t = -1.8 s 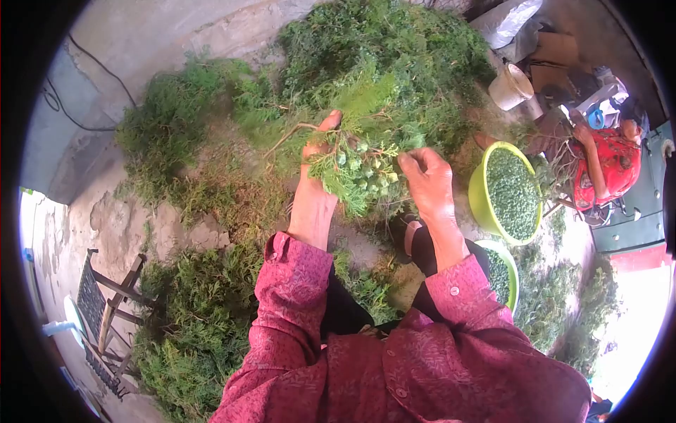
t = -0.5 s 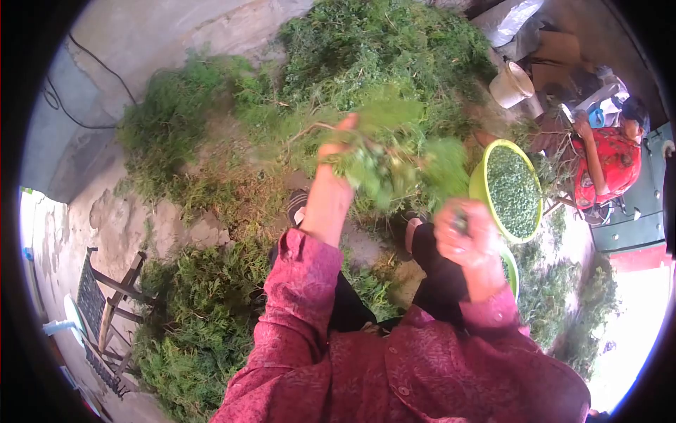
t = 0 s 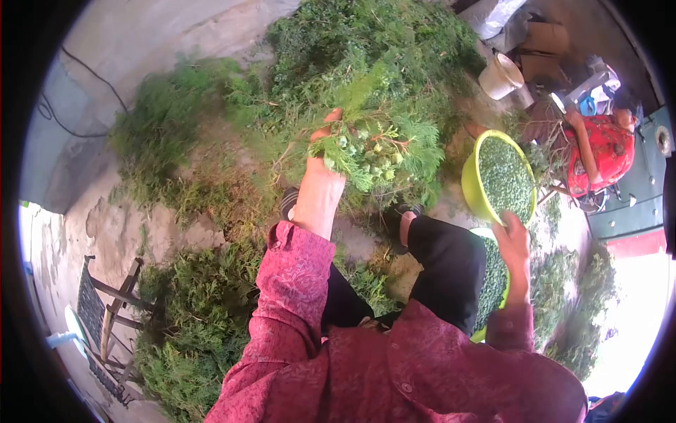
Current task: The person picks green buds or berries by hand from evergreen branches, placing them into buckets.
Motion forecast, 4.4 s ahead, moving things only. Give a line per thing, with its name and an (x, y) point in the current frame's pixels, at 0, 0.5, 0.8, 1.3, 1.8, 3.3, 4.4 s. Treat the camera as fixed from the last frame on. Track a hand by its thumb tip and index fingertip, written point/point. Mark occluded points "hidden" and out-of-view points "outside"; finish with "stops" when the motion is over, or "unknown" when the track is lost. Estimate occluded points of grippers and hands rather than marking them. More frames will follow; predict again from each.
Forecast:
long evergreen branch: (364, 135) (349, 126) (347, 130) (355, 156) (399, 174) (405, 176) (406, 158)
left hand: (335, 116)/(345, 110) (326, 124)/(331, 109) (327, 113)/(339, 106) (355, 128)/(366, 138) (399, 149)/(403, 160) (402, 155)/(405, 158) (398, 137)/(405, 141)
right hand: (495, 225)/(503, 212) (366, 171)/(373, 146) (379, 161)/(373, 141) (392, 187)/(398, 178) (434, 221)/(437, 217) (471, 235)/(474, 229) (431, 192)/(431, 197)

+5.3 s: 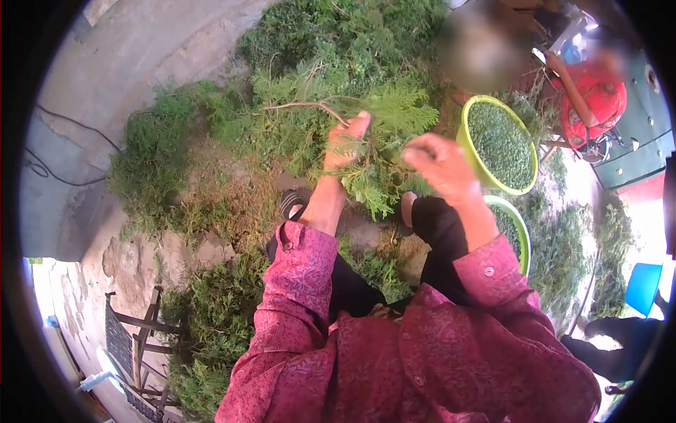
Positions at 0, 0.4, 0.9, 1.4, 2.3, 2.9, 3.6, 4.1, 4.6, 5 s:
long evergreen branch: (368, 137) (359, 133) (350, 131) (330, 122) (309, 112) (321, 122) (316, 120) (332, 119) (316, 120) (315, 119)
left hand: (365, 112)/(363, 132) (357, 111)/(363, 123) (354, 112)/(360, 126) (346, 113)/(351, 131) (352, 128)/(348, 121) (358, 130)/(356, 128) (350, 128)/(345, 127) (365, 130)/(363, 132) (352, 128)/(351, 130) (354, 130)/(351, 136)
right hand: (406, 154)/(416, 156) (411, 155)/(414, 158) (372, 172)/(373, 152) (438, 160)/(423, 160) (376, 141)/(379, 130) (391, 129)/(386, 131) (503, 191)/(501, 190) (414, 171)/(418, 135) (403, 161)/(399, 134) (391, 149)/(395, 138)

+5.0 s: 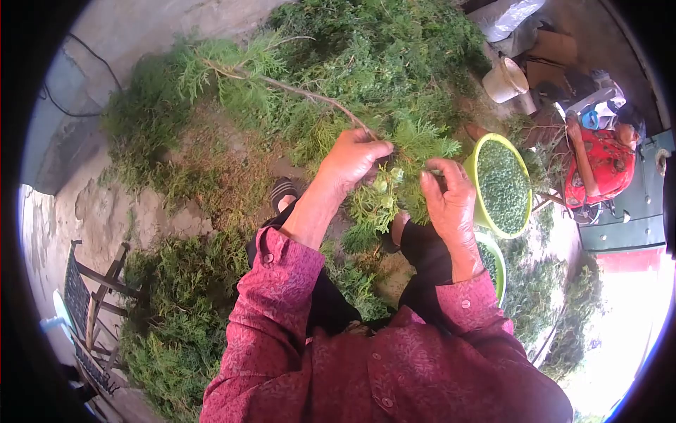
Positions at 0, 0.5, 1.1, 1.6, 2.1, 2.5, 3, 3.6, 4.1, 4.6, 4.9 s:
long evergreen branch: (352, 118) (316, 104) (335, 109) (314, 100) (304, 103) (308, 104) (303, 103) (306, 110) (319, 115) (327, 117) (333, 122)
handful of green berries: hidden hidden hidden hidden (399, 234) (402, 233) (405, 230) (372, 178) hidden hidden hidden
left hand: (391, 143)/(384, 148) (340, 108)/(339, 105) (367, 110)/(369, 113) (361, 110)/(363, 120) (344, 105)/(342, 109) (353, 106)/(351, 115) (345, 102)/(344, 108) (348, 109)/(348, 115) (328, 105)/(332, 105) (339, 105)/(343, 106) (326, 103)/(338, 103)
right hand: (425, 175)/(432, 165) (474, 224)/(476, 223) (444, 206)/(454, 179) (386, 153)/(386, 144) (397, 228)/(400, 215) (410, 161)/(384, 177) (404, 202)/(395, 207) (373, 139)/(378, 144) (496, 255)/(502, 247) (378, 171)/(375, 174) (376, 174)/(380, 172)

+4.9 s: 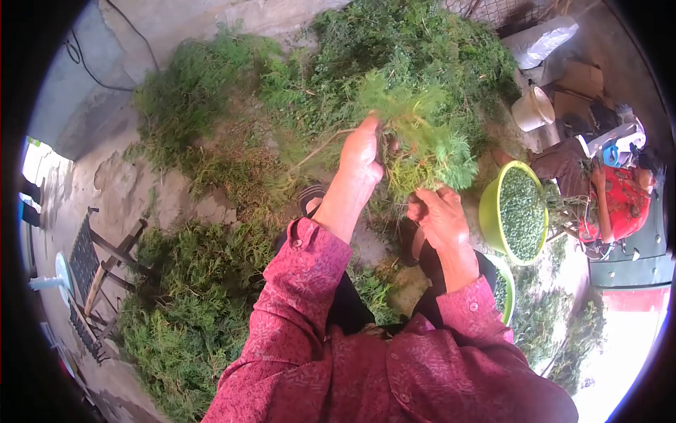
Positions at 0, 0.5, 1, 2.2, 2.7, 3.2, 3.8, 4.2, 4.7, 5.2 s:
long evergreen branch: (382, 132) (384, 134) (412, 178) (437, 301) (381, 312) (357, 292) (308, 278) (362, 259) (226, 273) (190, 288)
left hand: (378, 114)/(389, 116) (380, 119)/(392, 123) (405, 163)/(430, 162) (446, 330)/(453, 311) (395, 335)/(412, 326) (397, 328)/(408, 322) (361, 316)/(379, 304) (304, 294)/(323, 284) (207, 307)/(204, 283) (171, 311)/(174, 306)
right hand: (418, 186)/(420, 184) (415, 255)/(398, 256) (446, 214)/(447, 208) (451, 352)/(463, 341) (498, 330)/(489, 328) (489, 327)/(481, 317) (425, 333)/(422, 335) (463, 385)/(443, 373) (562, 303)/(553, 298) (511, 304)/(516, 294)

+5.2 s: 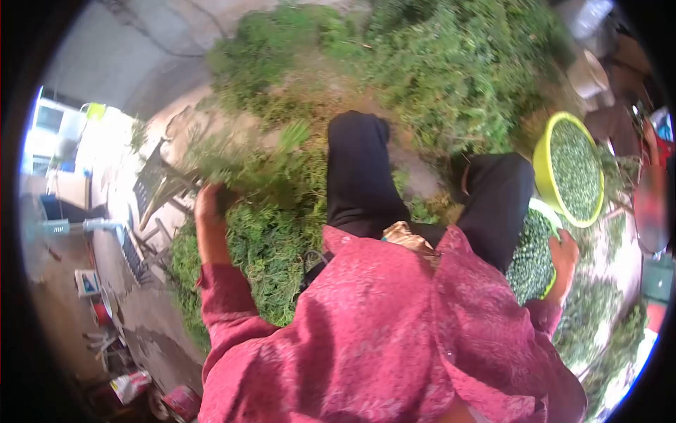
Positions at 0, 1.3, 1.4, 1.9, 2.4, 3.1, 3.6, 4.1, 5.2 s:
thin dry twig: hidden hidden hidden (416, 159) (416, 159) (416, 159) (416, 159) (429, 157) (352, 87)
left hand: (219, 181)/(223, 179) (278, 247)/(274, 250) (291, 239)/(282, 244) (298, 181)/(293, 180) (382, 137)/(380, 136) (388, 145)/(388, 143) (433, 132)/(433, 128) (449, 133)/(440, 135) (409, 52)/(412, 56)
right hand: (554, 238)/(561, 229) (454, 191)/(447, 192) (451, 198)/(442, 197) (447, 199)/(446, 198) (449, 208)/(443, 207) (448, 202)/(447, 201) (432, 138)/(426, 147) (453, 153)/(452, 160) (470, 112)/(464, 118)

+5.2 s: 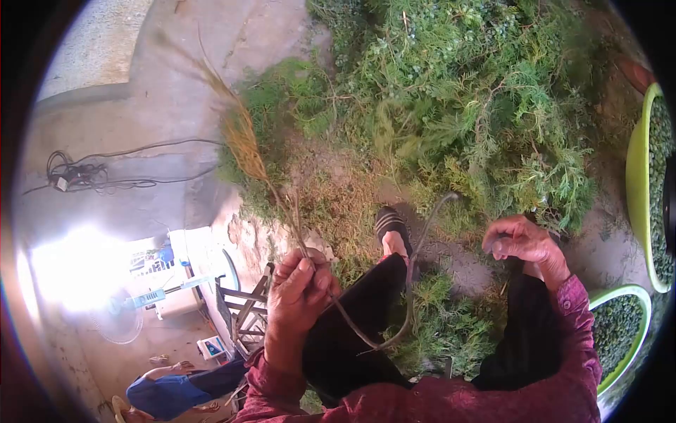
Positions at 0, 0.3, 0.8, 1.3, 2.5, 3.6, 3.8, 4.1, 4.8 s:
thin dry twig: (308, 259) (254, 263) hidden hidden hidden hidden hidden hidden hidden
small evergreen sprig: hidden hidden hidden (387, 141) (434, 240) (421, 249) (422, 248) (374, 239) hidden
handful of green berries: hidden hidden hidden hidden (514, 199) (511, 216) (515, 211) hidden hidden
left hand: (303, 261)/(316, 255) (252, 256)/(262, 252) (283, 258)/(272, 247) (399, 165)/(378, 152) (400, 292)/(406, 287) (390, 298)/(399, 297) (391, 300)/(397, 295) (350, 277)/(359, 269) (402, 255)/(401, 244)
right hand: (495, 248)/(489, 246) (503, 236)/(498, 235) (512, 223)/(505, 229) (519, 221)/(510, 224) (520, 203)/(496, 184) (506, 219)/(486, 221) (502, 223)/(498, 220) (598, 236)/(596, 227) (533, 255)/(536, 240)

